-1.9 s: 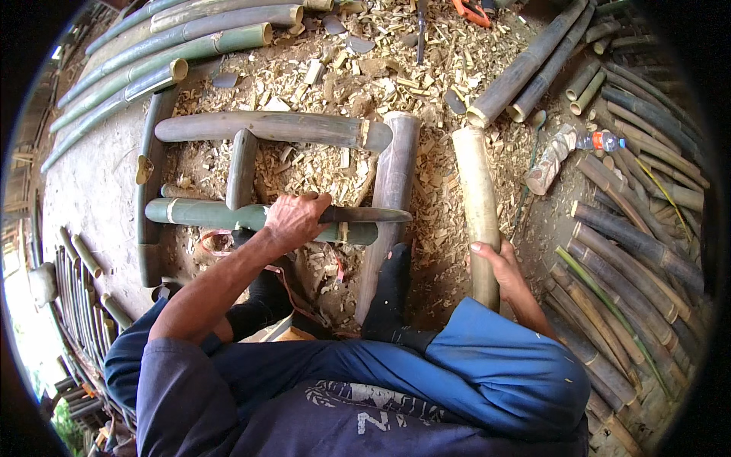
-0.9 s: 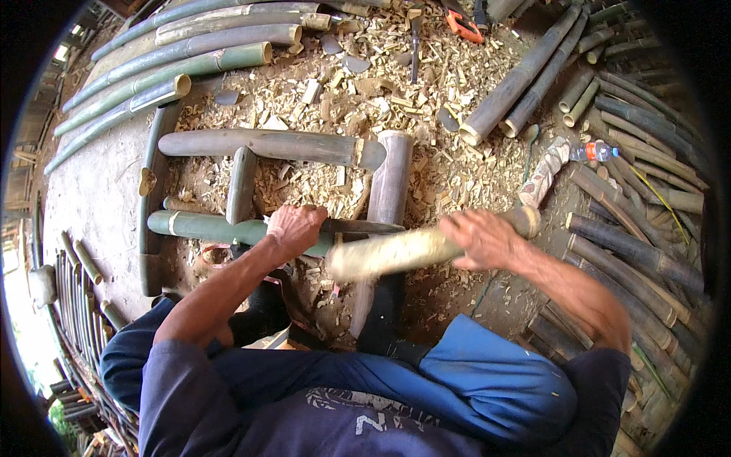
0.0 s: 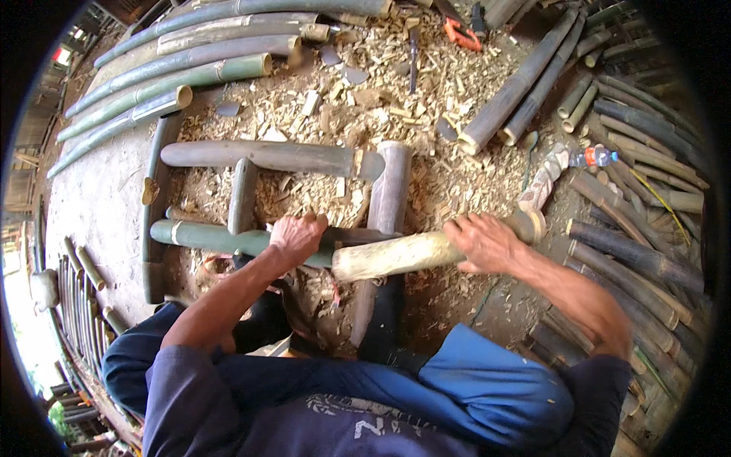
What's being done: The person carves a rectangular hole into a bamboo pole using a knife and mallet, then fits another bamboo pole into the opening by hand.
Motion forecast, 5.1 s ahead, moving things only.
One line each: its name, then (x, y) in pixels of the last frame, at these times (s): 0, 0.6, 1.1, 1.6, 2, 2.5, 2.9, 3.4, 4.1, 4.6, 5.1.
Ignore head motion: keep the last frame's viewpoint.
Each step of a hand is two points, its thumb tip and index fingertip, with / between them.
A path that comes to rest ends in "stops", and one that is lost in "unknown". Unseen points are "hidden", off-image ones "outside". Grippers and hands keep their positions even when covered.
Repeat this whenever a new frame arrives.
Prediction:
long dark-bladed knife: (339, 234) (341, 230) (339, 229) (373, 232) (349, 184) (347, 186) (350, 186) (354, 183) (340, 191) (341, 187) (345, 202)
pale bamboo mallet: (440, 247) (447, 239) (424, 276) (514, 207) (488, 225) (467, 219) (495, 197) (441, 241) (489, 197) (483, 211) (492, 233)
left hand: (313, 231)/(314, 226) (315, 228)/(317, 221) (316, 228)/(318, 216) (354, 247)/(356, 232) (342, 189)/(319, 184) (338, 191)/(318, 183) (341, 194)/(317, 183) (346, 194)/(323, 180) (335, 200)/(308, 190) (331, 197)/(314, 185) (342, 211)/(323, 208)
right hand: (463, 259)/(455, 228) (470, 246)/(460, 212) (457, 278)/(442, 243) (506, 215)/(512, 198) (482, 241)/(485, 222) (445, 260)/(465, 226) (450, 251)/(470, 217) (448, 278)/(456, 247) (475, 241)/(479, 205) (481, 249)/(478, 216) (484, 256)/(484, 242)

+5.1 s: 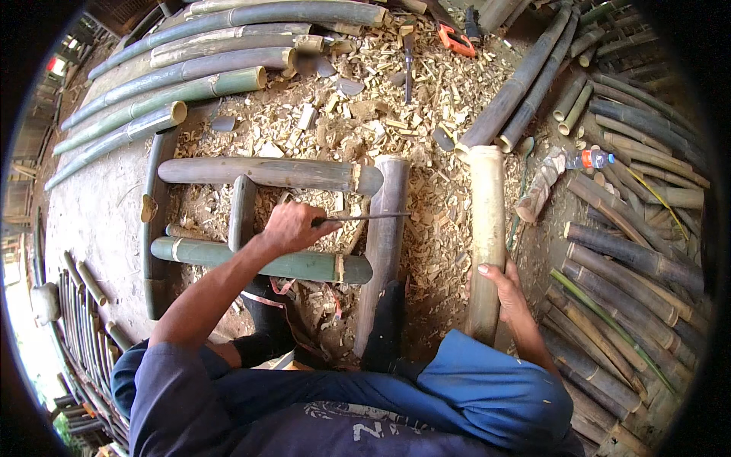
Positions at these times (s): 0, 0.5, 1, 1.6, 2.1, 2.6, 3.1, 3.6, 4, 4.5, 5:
long dark-bladed knife: (343, 218) (359, 203) (356, 204) (360, 205) (359, 204) (354, 204) (344, 228) (330, 252) (330, 249) stops
pale bamboo mallet: (489, 243) (477, 252) (473, 258) (474, 259) (459, 278) (492, 261) (476, 247) (453, 254) (439, 248) (419, 311) (434, 258)
left hand: (339, 228)/(320, 224) (357, 209)/(322, 205) (352, 214)/(321, 203) (356, 212)/(322, 200) (353, 213)/(321, 203) (345, 209)/(327, 197) (327, 235)/(323, 218) (310, 262)/(308, 245) (305, 250)/(304, 245) (308, 247)/(306, 242) (304, 246)/(304, 237)
right hand: (482, 267)/(481, 252) (472, 280)/(475, 257) (467, 291)/(483, 254) (454, 299)/(470, 269) (459, 310)/(465, 281) (485, 287)/(477, 282) (466, 285)/(469, 260) (446, 293)/(458, 257) (459, 258)/(441, 226) (432, 288)/(420, 272) (452, 271)/(437, 239)

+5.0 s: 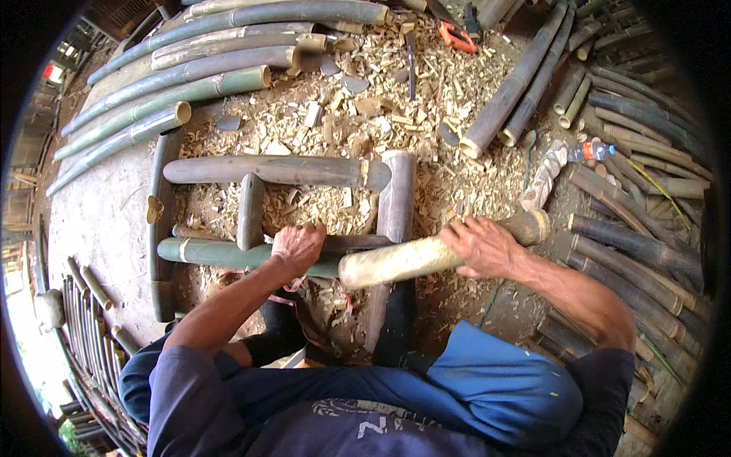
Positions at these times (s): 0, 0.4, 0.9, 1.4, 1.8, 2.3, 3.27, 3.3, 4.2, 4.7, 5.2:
long dark-bladed knife: (338, 241) (338, 240) (337, 238) (337, 236) (336, 234) (354, 232) (351, 243) (351, 240) (352, 235) (358, 231) (350, 200)
pale bamboo mallet: (443, 250) (428, 288) (445, 238) (432, 276) (457, 208) (482, 215) (438, 253) (442, 241) (439, 271) (485, 201) (472, 225)
left hand: (313, 242)/(313, 234) (313, 242)/(313, 234) (315, 232)/(315, 224) (314, 237)/(313, 230) (323, 243)/(321, 236) (345, 244)/(339, 226) (324, 242)/(323, 238) (324, 242)/(323, 238) (325, 236)/(325, 229) (342, 243)/(341, 234) (341, 204)/(311, 204)
right hand: (461, 263)/(446, 231) (448, 276)/(435, 251) (462, 245)/(446, 217) (457, 267)/(441, 236) (467, 242)/(478, 210) (473, 244)/(482, 206) (453, 256)/(441, 235) (458, 250)/(445, 225) (454, 261)/(445, 233) (473, 232)/(488, 194) (463, 255)/(473, 218)

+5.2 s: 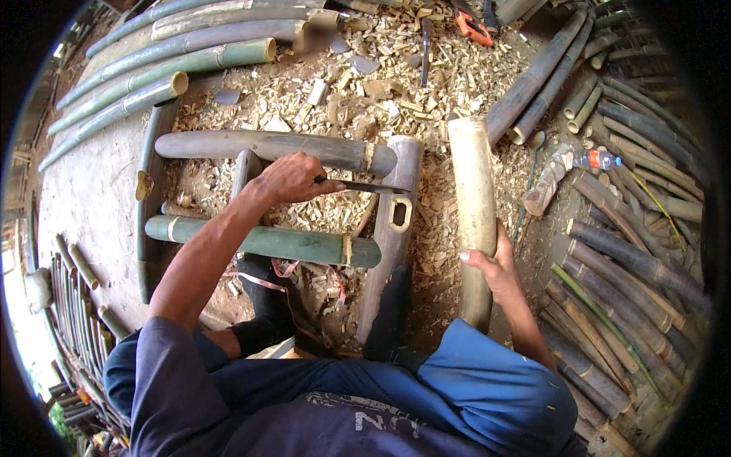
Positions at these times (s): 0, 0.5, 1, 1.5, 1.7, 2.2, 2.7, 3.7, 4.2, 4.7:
long dark-bladed knife: (351, 185) (350, 188) (349, 188) (338, 194) (336, 227) (335, 227) (334, 226) (334, 220) (333, 150) (345, 190)
pale bamboo mallet: (477, 223) (451, 234) (452, 243) (463, 228) (477, 218) (433, 260) (438, 244) (434, 251) (487, 195) (462, 218)
left hand: (342, 189)/(309, 187) (341, 193)/(310, 186) (342, 192)/(306, 181) (328, 201)/(310, 190) (321, 236)/(320, 212) (306, 224)/(308, 222) (307, 225)/(308, 218) (307, 219)/(309, 211) (338, 174)/(328, 178) (335, 195)/(310, 189)
right hand: (466, 253)/(478, 216) (440, 264)/(460, 231) (443, 263)/(457, 223) (451, 259)/(460, 219) (464, 248)/(475, 208) (451, 270)/(447, 234) (455, 264)/(436, 224) (456, 267)/(436, 227) (475, 218)/(493, 181) (450, 248)/(478, 194)

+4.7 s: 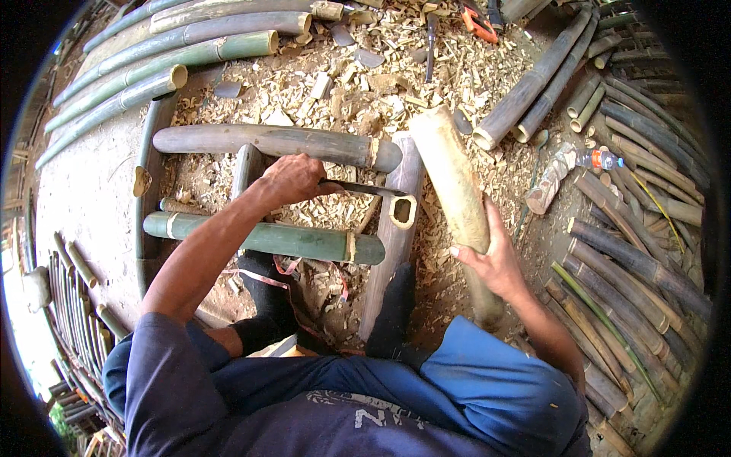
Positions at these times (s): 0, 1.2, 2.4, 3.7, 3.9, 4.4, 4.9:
long dark-bladed knife: (348, 186) (338, 227) (371, 191) (373, 197) (361, 203) (358, 226) (359, 225)
pale bamboo mallet: (467, 217) (472, 213) (491, 234) (471, 262) (490, 252) (479, 252) (487, 249)
left hand: (338, 191)/(312, 185) (325, 232)/(328, 211) (364, 199)/(337, 195) (366, 204)/(333, 205) (357, 213)/(345, 200) (335, 225)/(333, 220) (331, 223)/(334, 218)
right hand: (455, 247)/(484, 193) (459, 244)/(481, 193) (476, 262)/(504, 220) (463, 287)/(484, 253) (477, 280)/(489, 245) (473, 282)/(488, 242) (496, 263)/(490, 230)

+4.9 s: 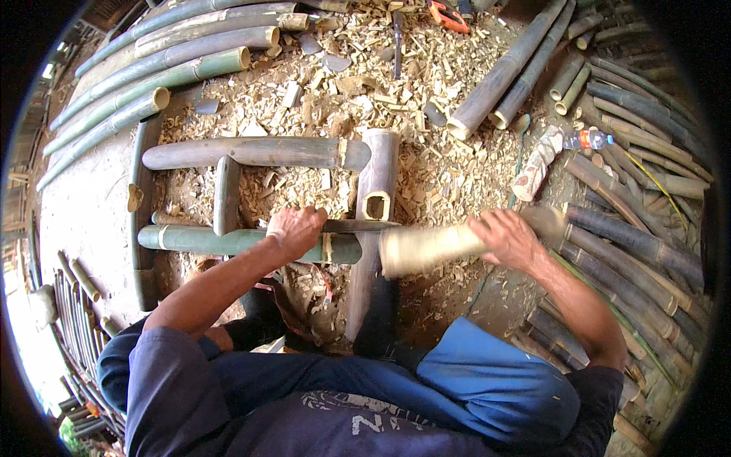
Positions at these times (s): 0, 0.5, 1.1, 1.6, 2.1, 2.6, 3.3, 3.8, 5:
long dark-bladed knife: (338, 225) (336, 222) (326, 202) (348, 190) (346, 190) (345, 192) (348, 193) (350, 194) (342, 222)
pale bamboo mallet: (471, 239) (464, 256) (498, 206) (481, 223) (471, 224) (471, 245) (469, 250) (475, 237) (473, 243)
left hand: (310, 226)/(313, 221) (308, 224)/(311, 217) (335, 219)/(327, 213) (344, 196)/(323, 196) (344, 199)/(316, 197) (347, 201)/(320, 197) (350, 201)/(321, 200) (349, 203)/(320, 200) (313, 226)/(315, 218)
right hand: (482, 253)/(470, 219) (484, 269)/(465, 233) (498, 230)/(508, 190) (471, 244)/(486, 207) (466, 250)/(481, 198) (466, 261)/(480, 212) (462, 272)/(482, 227) (462, 260)/(482, 220) (483, 269)/(473, 222)

